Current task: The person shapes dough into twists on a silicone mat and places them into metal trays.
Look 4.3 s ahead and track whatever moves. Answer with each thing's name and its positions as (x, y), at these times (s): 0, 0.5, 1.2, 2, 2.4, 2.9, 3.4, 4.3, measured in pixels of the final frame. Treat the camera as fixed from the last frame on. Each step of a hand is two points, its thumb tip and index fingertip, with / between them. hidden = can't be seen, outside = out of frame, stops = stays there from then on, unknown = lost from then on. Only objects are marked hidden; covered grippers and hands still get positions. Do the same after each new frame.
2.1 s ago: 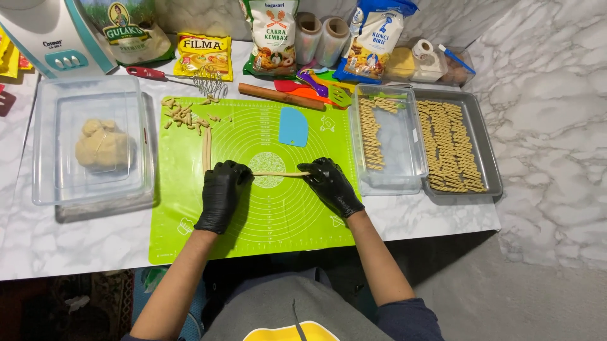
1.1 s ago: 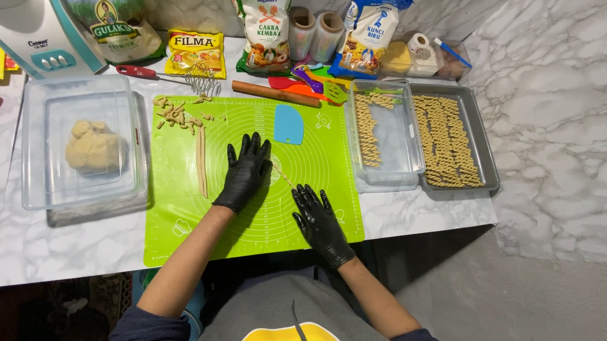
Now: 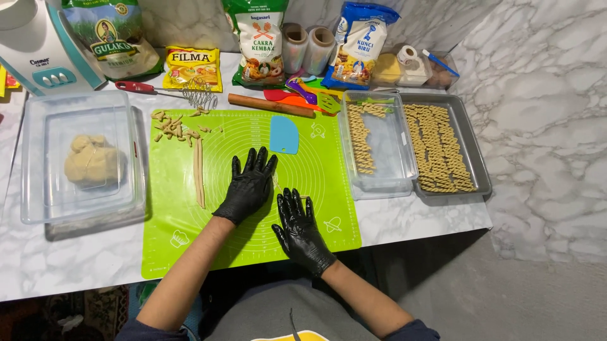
dough strip: (276, 186) (279, 181) (269, 186) (282, 173) (280, 178) (282, 176) (281, 182) (285, 181)
left hand: (270, 183)/(276, 158) (248, 185)/(251, 180) (253, 184)/(254, 159) (247, 169)/(243, 166) (276, 175)/(275, 160) (284, 175)/(286, 170) (259, 177)/(269, 181) (271, 187)/(276, 179)
right hand: (274, 224)/(277, 196) (299, 181)/(301, 179) (282, 224)/(284, 196) (319, 174)/(320, 168) (291, 171)/(290, 162) (272, 189)/(282, 162) (297, 182)/(291, 174) (299, 178)/(296, 171)

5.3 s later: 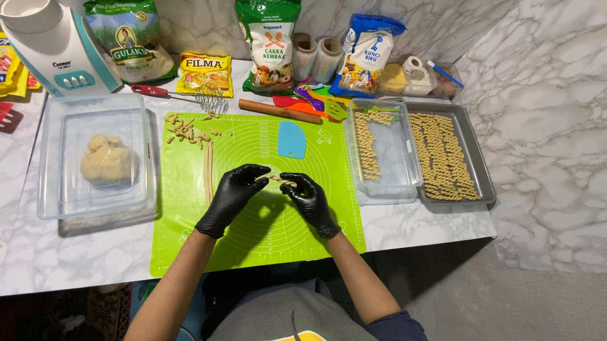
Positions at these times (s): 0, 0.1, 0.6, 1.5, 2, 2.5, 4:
blue dough scraper: (292, 139) (292, 139) (292, 139) (289, 139) (315, 208) (301, 233) (277, 162)
left hand: (273, 180)/(273, 168) (270, 180)/(271, 167) (275, 184)/(275, 170) (265, 189)/(266, 180) (265, 188)/(266, 183) (268, 189)/(267, 185) (259, 181)/(257, 178)
right hand: (278, 185)/(280, 172) (283, 185)/(283, 175) (278, 186)/(278, 172) (272, 148)/(271, 127) (299, 243)/(295, 203) (291, 266)/(290, 225) (274, 166)/(280, 160)

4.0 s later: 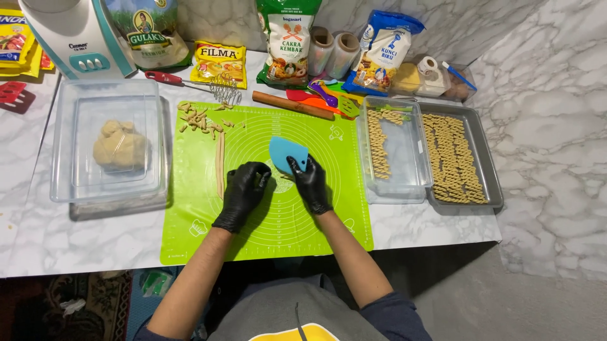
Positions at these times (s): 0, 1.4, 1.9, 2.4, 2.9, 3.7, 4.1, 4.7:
dough strip: (283, 176) (363, 149) hidden hidden hidden hidden hidden hidden
dough strip: (222, 166) (222, 166) (222, 166) (223, 166) (223, 166) (292, 182) (286, 181) (284, 182)
blue dough scraper: (288, 155) (294, 130) stops
left hand: (269, 174)/(267, 171) (291, 182)/(291, 175) (279, 176)/(281, 172) (225, 148)/(225, 134) (217, 134)/(219, 134) (274, 174)/(272, 168) (253, 180)/(255, 168) (255, 182)/(259, 179)
right hand: (286, 160)/(291, 154) (359, 142)/(362, 136) (402, 120)/(402, 118) (348, 157)/(343, 151) (303, 197)/(299, 194) (315, 181)/(311, 174) (308, 183)/(306, 164) (306, 183)/(309, 175)

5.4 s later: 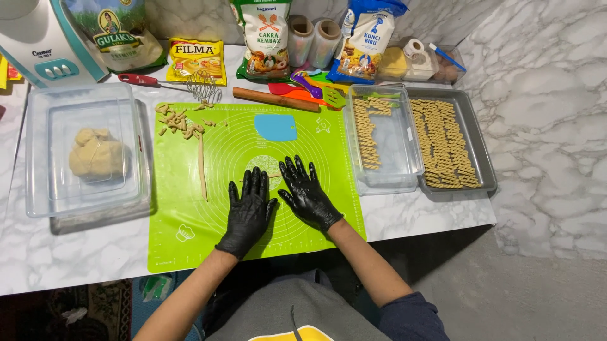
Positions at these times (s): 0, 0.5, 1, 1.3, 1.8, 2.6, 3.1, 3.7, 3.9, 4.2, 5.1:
dough strip: (274, 176) (273, 182) (269, 167) (274, 167) (272, 175) (273, 173) (272, 174) (285, 169) (285, 178) (293, 175) (287, 180)
left hand: (275, 199)/(266, 173) (269, 202)/(263, 176) (264, 184)/(261, 157) (266, 188)/(256, 163) (252, 160)/(254, 151) (263, 189)/(251, 164) (245, 166)/(241, 157) (268, 167)/(266, 156) (284, 173)/(286, 159) (291, 178)/(293, 172) (264, 172)/(280, 179)
right hand: (279, 190)/(277, 166) (281, 203)/(282, 173) (275, 178)/(275, 151) (283, 179)/(290, 152) (289, 198)/(289, 182) (285, 193)/(290, 164) (297, 194)/(298, 185) (306, 166)/(306, 161) (292, 173)/(288, 165) (290, 174)/(294, 162) (305, 179)/(302, 170)

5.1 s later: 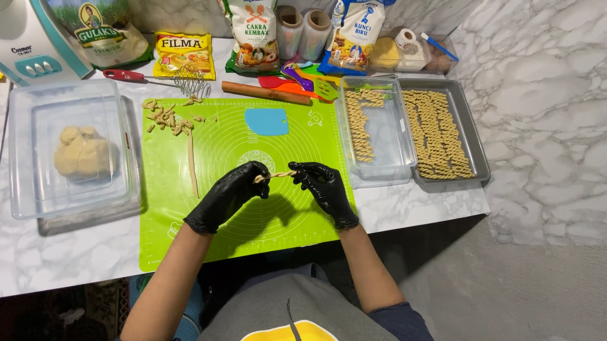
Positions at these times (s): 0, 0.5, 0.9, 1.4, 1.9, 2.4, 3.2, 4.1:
dough strip: (276, 175) (282, 180) (284, 175) (281, 173) (269, 172) (269, 171) (263, 174) (258, 171)
blue dough scraper: (267, 122) (267, 122) (267, 122) (267, 122) (267, 122) (289, 145) (280, 184) (269, 131)
left hand: (253, 167)/(270, 174) (272, 188)/(275, 180) (268, 177)/(275, 169) (268, 180)/(267, 170) (258, 177)/(255, 175) (253, 178)/(253, 173) (254, 180)/(249, 177) (243, 175)/(241, 169)
right hand: (295, 173)/(293, 164) (297, 178)/(295, 169) (300, 177)/(296, 167) (302, 169)/(297, 163) (277, 147)/(277, 139) (287, 155)/(279, 133) (281, 192)/(287, 185) (280, 139)/(285, 133)

